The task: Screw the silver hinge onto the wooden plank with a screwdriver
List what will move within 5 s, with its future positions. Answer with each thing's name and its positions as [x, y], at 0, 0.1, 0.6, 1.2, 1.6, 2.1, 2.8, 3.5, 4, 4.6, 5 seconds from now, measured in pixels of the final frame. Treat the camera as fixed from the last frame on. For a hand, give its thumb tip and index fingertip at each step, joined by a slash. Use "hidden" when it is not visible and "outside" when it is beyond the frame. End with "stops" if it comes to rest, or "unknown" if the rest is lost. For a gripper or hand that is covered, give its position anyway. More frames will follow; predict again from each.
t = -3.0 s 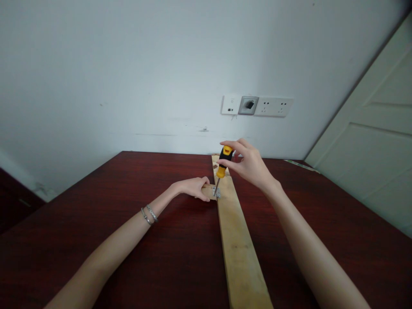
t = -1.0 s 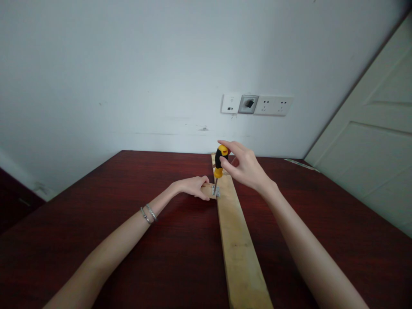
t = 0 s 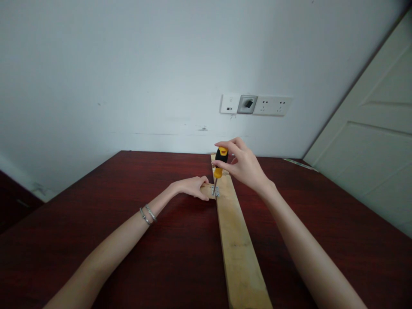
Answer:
right hand: [216, 162]/[215, 147] [217, 161]/[215, 145] [217, 162]/[215, 143] [220, 162]/[215, 141] [217, 163]/[215, 141] [217, 162]/[215, 141] [217, 162]/[215, 142] [214, 163]/[214, 144] [218, 161]/[217, 140] [221, 160]/[220, 139] [222, 158]/[222, 137]

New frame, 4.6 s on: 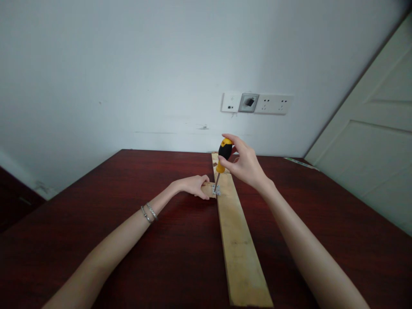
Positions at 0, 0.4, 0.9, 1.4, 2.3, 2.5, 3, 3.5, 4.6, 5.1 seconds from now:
yellow and black screwdriver: [223, 160] [224, 159] [226, 156] [228, 154] [231, 152] [225, 154] [222, 156] [222, 157] [220, 160] [219, 160]
small metal screw: [214, 191] [214, 191] [214, 191] [214, 191] [200, 178] hidden hidden hidden [176, 175] [176, 175]
left hand: [208, 200]/[208, 186] [209, 202]/[208, 187] [209, 204]/[209, 188] [213, 198]/[214, 184] [200, 179]/[198, 181] [190, 175]/[186, 176] [181, 174]/[178, 176] [179, 174]/[177, 175] [213, 206]/[211, 189] [214, 205]/[211, 189]
right hand: [222, 158]/[221, 137] [223, 157]/[223, 135] [226, 154]/[227, 132] [229, 152]/[230, 129] [231, 149]/[235, 127] [224, 152]/[228, 131] [221, 154]/[225, 134] [220, 155]/[224, 135] [217, 157]/[219, 139] [217, 158]/[219, 139]

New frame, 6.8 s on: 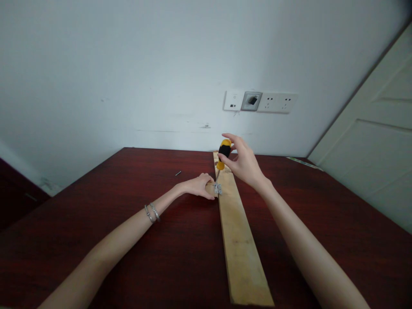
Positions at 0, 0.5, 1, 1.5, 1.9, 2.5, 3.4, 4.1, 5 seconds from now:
yellow and black screwdriver: [223, 159] [223, 158] [223, 158] [224, 159] [223, 159] [229, 152] [235, 149] stops
left hand: [214, 201]/[214, 186] [214, 201]/[214, 186] [214, 201]/[213, 186] [214, 201]/[214, 186] [214, 200]/[214, 186] [214, 202]/[214, 186] [214, 185]/[214, 186] stops
right hand: [221, 156]/[221, 138] [222, 157]/[221, 137] [222, 157]/[223, 137] [220, 157]/[222, 139] [218, 158]/[222, 139] [226, 150]/[233, 132] [231, 147]/[241, 126] stops

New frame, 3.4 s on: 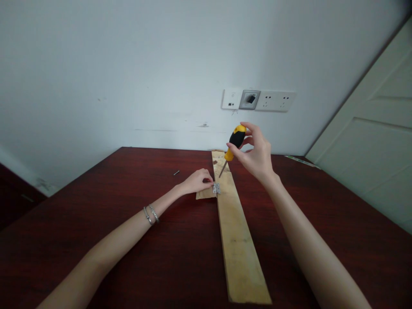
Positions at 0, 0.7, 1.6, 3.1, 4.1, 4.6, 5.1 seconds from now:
small metal screw: [214, 184] [214, 184] [214, 184] [214, 185] [167, 176] [147, 173] [146, 173]
left hand: [213, 184]/[213, 185] [213, 185]/[215, 186] [214, 185]/[214, 185] [214, 185]/[214, 186] [160, 166]/[161, 166] [151, 171]/[150, 170] [150, 172]/[149, 173]

